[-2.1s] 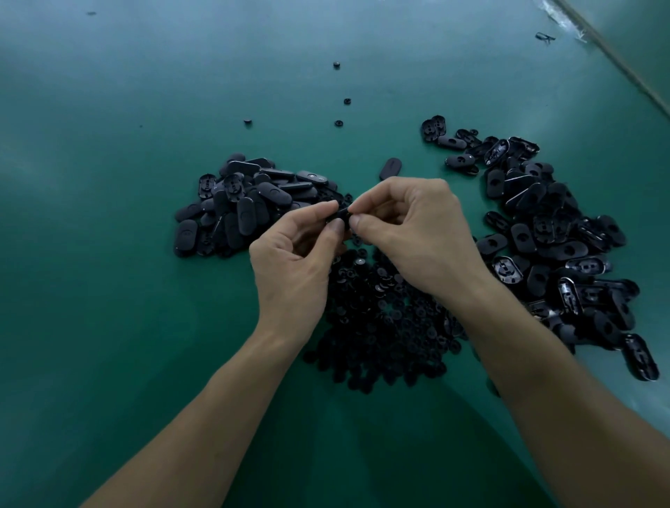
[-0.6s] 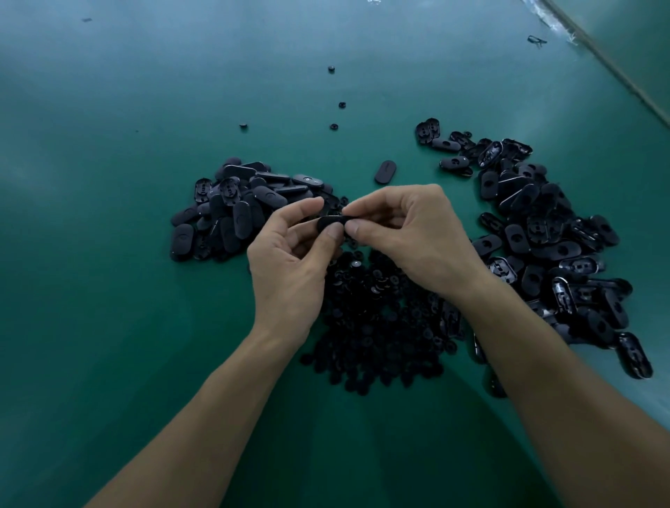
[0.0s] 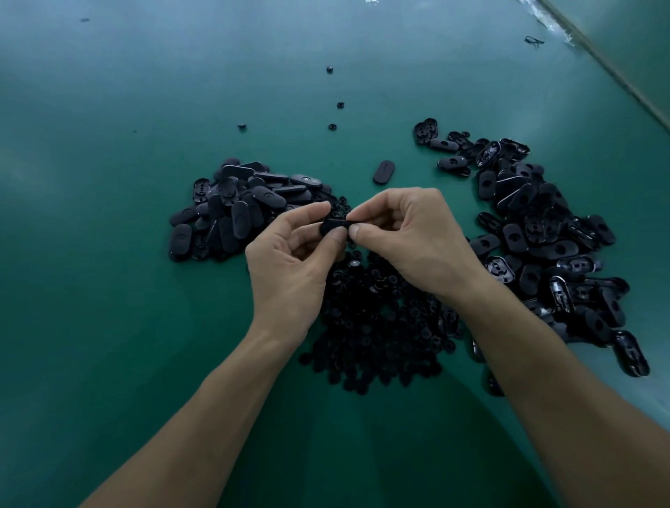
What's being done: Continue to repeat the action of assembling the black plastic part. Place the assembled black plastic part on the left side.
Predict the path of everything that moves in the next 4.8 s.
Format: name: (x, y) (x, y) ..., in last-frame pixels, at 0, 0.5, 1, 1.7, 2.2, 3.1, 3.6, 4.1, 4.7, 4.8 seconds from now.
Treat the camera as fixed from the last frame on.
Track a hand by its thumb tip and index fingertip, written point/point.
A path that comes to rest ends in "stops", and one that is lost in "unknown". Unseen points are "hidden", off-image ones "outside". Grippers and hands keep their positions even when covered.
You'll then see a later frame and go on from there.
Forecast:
black oval plastic shell: (335, 225) (336, 227) (280, 203) (272, 212) stops
black oval plastic shell: hidden hidden hidden (428, 183) (419, 184) (339, 222) (323, 212) (326, 212) (324, 217) (331, 215)
left hand: (343, 231)/(331, 207) (336, 228)/(333, 213) (301, 217)/(268, 192) (312, 222)/(263, 180) (317, 225)/(320, 218) (333, 224)/(327, 213) (310, 217)/(307, 210) (316, 219)/(314, 208) (325, 222)/(324, 211) (326, 223)/(324, 211)
right hand: (353, 228)/(350, 223) (351, 213)/(343, 210) (436, 184)/(439, 147) (420, 187)/(412, 172) (419, 192)/(403, 168) (352, 213)/(347, 212) (340, 239)/(351, 238) (355, 207)/(351, 203) (337, 213)/(327, 207) (334, 222)/(329, 205)

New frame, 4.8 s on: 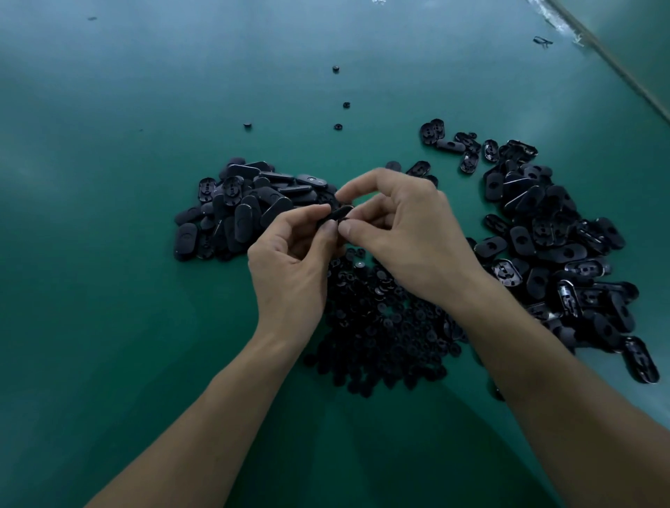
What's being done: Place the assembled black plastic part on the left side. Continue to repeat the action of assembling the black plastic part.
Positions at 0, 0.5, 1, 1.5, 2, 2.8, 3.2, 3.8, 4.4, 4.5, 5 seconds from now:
black oval plastic shell: (337, 216) (334, 223) (334, 225) (331, 225) (338, 224) (343, 233) (298, 202) stops
black oval plastic shell: (430, 182) (430, 182) (430, 182) (430, 182) hidden hidden (426, 190) (378, 215) (351, 225) (347, 223) (340, 227)
left hand: (332, 224)/(330, 212) (334, 227)/(333, 214) (337, 229)/(338, 216) (339, 228)/(336, 216) (346, 232)/(334, 211) (351, 237)/(343, 219) (310, 219)/(290, 192) (333, 221)/(318, 193) (337, 224)/(337, 217) (343, 228)/(336, 218) (344, 221)/(344, 214)
right hand: (340, 223)/(335, 206) (348, 220)/(336, 217) (349, 219)/(338, 219) (350, 221)/(334, 215) (353, 224)/(349, 216) (355, 230)/(352, 226) (410, 197)/(419, 175) (382, 209)/(370, 201) (358, 221)/(357, 214) (360, 217)/(359, 207) (388, 203)/(381, 192)

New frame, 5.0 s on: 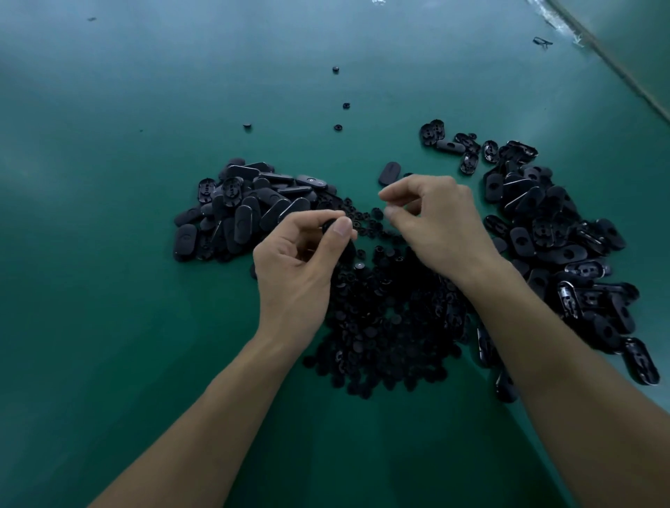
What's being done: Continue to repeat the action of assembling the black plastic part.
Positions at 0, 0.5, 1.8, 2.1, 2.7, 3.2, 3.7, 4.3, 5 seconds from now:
black oval plastic shell: (339, 228) (346, 228) (337, 220) (337, 224) (337, 222) (335, 224) (344, 227) (340, 229) (297, 201)
small round black button: hidden (374, 215) (347, 214) (343, 221) hidden hidden hidden hidden hidden
left hand: (344, 222)/(344, 215) (332, 221)/(327, 216) (336, 231)/(334, 212) (340, 234)/(338, 214) (339, 233)/(334, 218) (340, 229)/(331, 215) (347, 232)/(333, 215) (347, 233)/(336, 210) (312, 220)/(290, 190)
right hand: (388, 204)/(381, 193) (377, 209)/(375, 205) (352, 218)/(348, 211) (349, 224)/(344, 217) (346, 226)/(342, 221) (356, 228)/(345, 217) (356, 233)/(356, 221) (355, 231)/(354, 225) (401, 191)/(403, 169)

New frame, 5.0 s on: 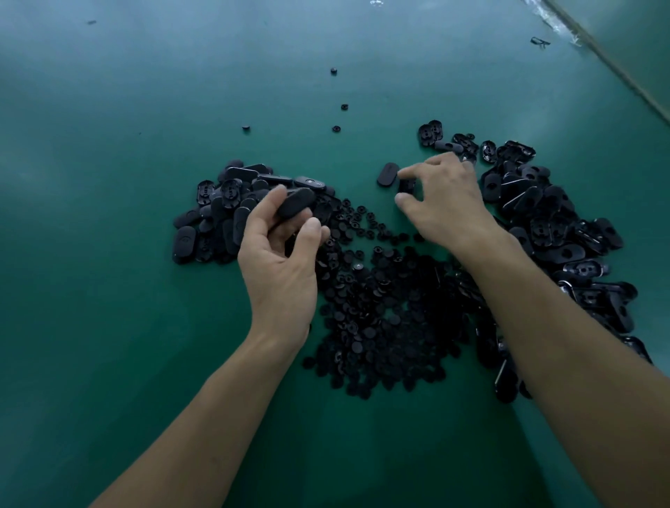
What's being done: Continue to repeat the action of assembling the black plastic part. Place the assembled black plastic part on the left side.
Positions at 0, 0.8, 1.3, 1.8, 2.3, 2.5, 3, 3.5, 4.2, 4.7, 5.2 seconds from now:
black oval plastic shell: (295, 202) (277, 201) stops
black oval plastic shell: (406, 186) (353, 218) (348, 220) (344, 233) (338, 224) (335, 222) (331, 218) (335, 220) (337, 221) (339, 223) (338, 228)
small round black button: hidden hidden hidden hidden hidden hidden (377, 224) (352, 211) (357, 214) hidden hidden
left hand: (310, 221)/(288, 191) (344, 223)/(345, 213) (348, 230)/(343, 213) (333, 221)/(338, 219) (327, 219)/(329, 214) (315, 217)/(323, 209) (320, 221)/(320, 210) (328, 225)/(326, 210) (327, 223)/(329, 208) (330, 228)/(332, 210) (337, 232)/(339, 214)
right hand: (400, 191)/(401, 169) (363, 205)/(354, 202) (354, 212)/(359, 204) (376, 225)/(379, 214) (377, 229)/(382, 219) (380, 232)/(388, 233) (378, 223)/(381, 224) (357, 214)/(351, 210) (362, 221)/(357, 215) (355, 219)/(343, 204) (352, 224)/(342, 225)

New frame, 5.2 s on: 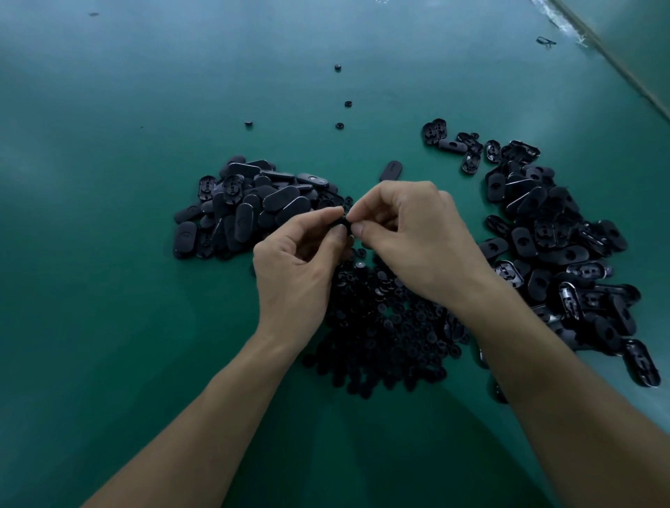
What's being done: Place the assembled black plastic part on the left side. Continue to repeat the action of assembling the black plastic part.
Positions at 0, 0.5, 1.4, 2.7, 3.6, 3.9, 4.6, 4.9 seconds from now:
black oval plastic shell: (341, 225) (329, 221) (338, 223) (306, 208) hidden hidden hidden hidden
black oval plastic shell: (470, 164) (470, 164) (470, 164) hidden (373, 197) (346, 220) (341, 219) (339, 217)
left hand: (340, 230)/(342, 211) (336, 224)/(334, 210) (345, 229)/(334, 212) (299, 214)/(296, 197) (322, 215)/(316, 198) (333, 218)/(334, 207) (330, 220)/(330, 207) (326, 220)/(327, 208)
right hand: (355, 222)/(346, 222) (352, 221)/(332, 211) (352, 227)/(344, 215) (442, 183)/(449, 157) (378, 199)/(375, 185) (355, 219)/(343, 202) (381, 196)/(373, 192) (376, 219)/(381, 211)

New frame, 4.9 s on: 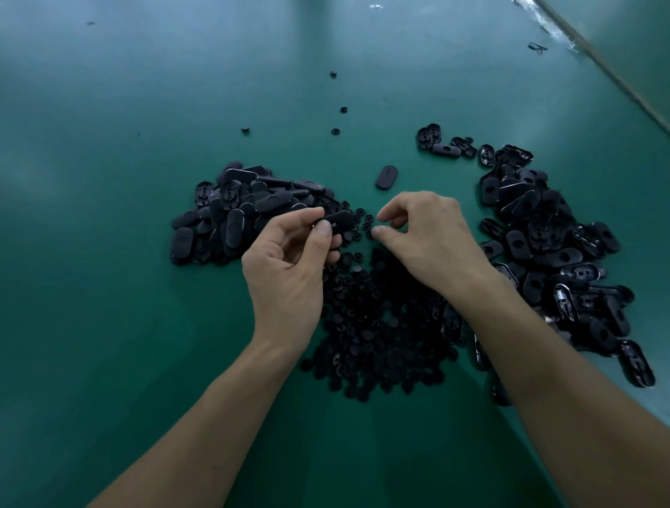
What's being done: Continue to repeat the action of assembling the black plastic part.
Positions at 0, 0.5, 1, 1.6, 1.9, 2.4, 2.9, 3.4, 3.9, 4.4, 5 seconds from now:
left hand: (322, 225)/(323, 214) (320, 224)/(321, 210) (324, 226)/(324, 212) (327, 228)/(327, 214) (332, 229)/(331, 217) (330, 230)/(330, 218) (337, 234)/(333, 217) (340, 234)/(334, 215) (335, 229)/(331, 216) (339, 232)/(336, 216) (341, 234)/(338, 218)
right hand: (372, 224)/(377, 215) (376, 222)/(378, 222) (352, 197)/(351, 193) (340, 225)/(337, 212) (343, 225)/(328, 220) (344, 228)/(332, 225) (346, 219)/(343, 219) (345, 221)/(350, 223) (342, 222)/(336, 218) (350, 222)/(341, 217) (351, 222)/(353, 218)

